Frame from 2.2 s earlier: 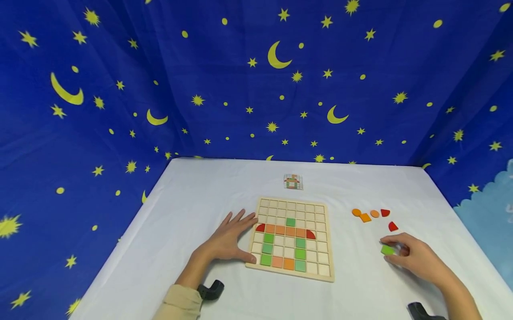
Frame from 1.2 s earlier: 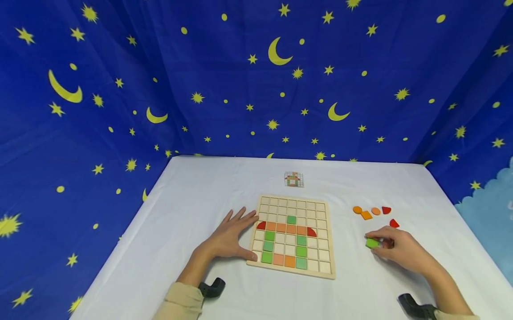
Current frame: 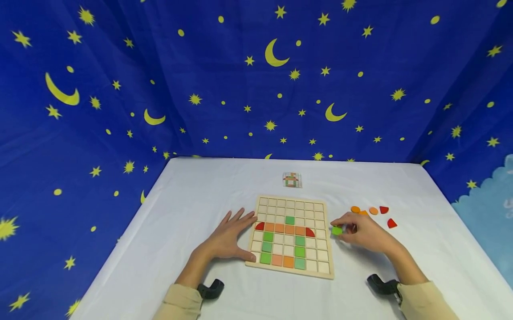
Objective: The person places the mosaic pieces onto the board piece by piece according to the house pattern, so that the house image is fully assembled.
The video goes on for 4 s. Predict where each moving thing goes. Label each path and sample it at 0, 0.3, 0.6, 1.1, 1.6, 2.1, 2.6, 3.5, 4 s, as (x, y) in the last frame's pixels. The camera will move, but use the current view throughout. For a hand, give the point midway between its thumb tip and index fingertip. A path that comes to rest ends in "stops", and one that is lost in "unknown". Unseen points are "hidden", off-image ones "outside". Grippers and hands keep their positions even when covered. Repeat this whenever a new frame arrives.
light green square tile: (337, 231) (330, 228) (325, 227) (316, 225) (306, 225) (297, 221) (289, 221) (279, 219) (280, 219)
right hand: (334, 232) (327, 229) (321, 228) (312, 226) (302, 225) (292, 221) (285, 220) (275, 219) (276, 219)

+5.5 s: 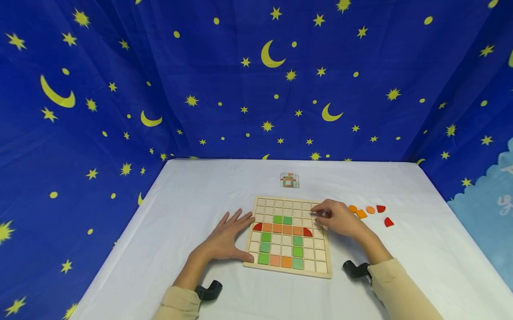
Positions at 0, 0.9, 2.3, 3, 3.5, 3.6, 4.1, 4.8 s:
red quarter-circle tile: (389, 222) hidden (388, 221) (386, 222) (378, 222) (376, 222) (361, 218) (340, 213)
right hand: (311, 216) (347, 214) (386, 221) (384, 222) (377, 223) (375, 221) (360, 219) (339, 214)

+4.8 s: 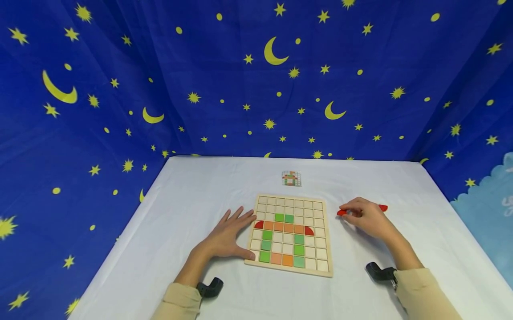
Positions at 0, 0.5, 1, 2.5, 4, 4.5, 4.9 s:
red quarter-circle tile: (341, 212) (329, 212) (317, 213) (286, 217) (270, 217) stops
right hand: (340, 213) (328, 212) (316, 213) (283, 217) (267, 218) stops

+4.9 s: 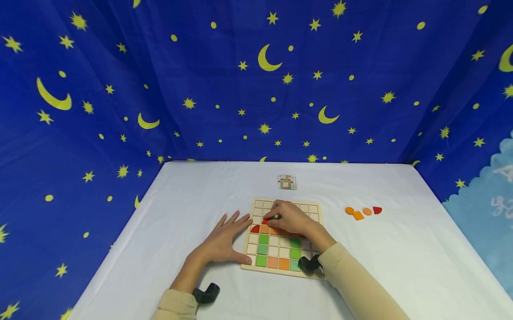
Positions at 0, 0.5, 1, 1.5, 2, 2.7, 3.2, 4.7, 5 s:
right hand: (263, 222) (271, 219) (287, 215) (304, 213) (321, 213) (347, 212) (370, 208) (370, 211) (362, 211)

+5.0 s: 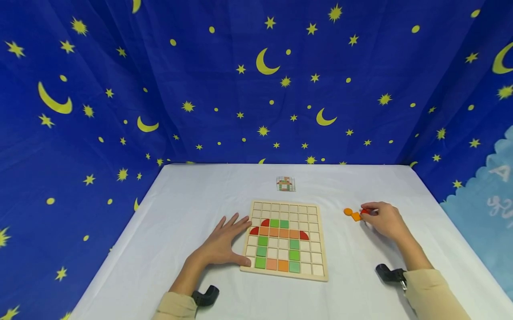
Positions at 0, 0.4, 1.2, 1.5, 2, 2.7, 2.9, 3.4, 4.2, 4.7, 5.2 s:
red quarter-circle tile: (366, 212) (358, 211) (341, 213) (334, 216) (326, 217) (312, 219) (308, 219) (298, 221) (295, 223) stops
right hand: (360, 212) (351, 212) (336, 214) (329, 217) (321, 218) (306, 221) (302, 221) (293, 222) (292, 224) (290, 223) (305, 217)

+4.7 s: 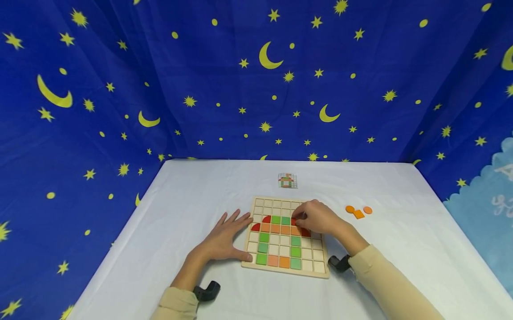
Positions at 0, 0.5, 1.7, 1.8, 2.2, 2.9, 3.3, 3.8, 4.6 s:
orange square tile: (358, 214) (358, 214) hidden hidden (359, 215) (359, 214) (361, 210) (351, 208) (329, 208)
right hand: (292, 221) (307, 215) (348, 213) (351, 213) (356, 216) (356, 214) (358, 211) (347, 209) (327, 209)

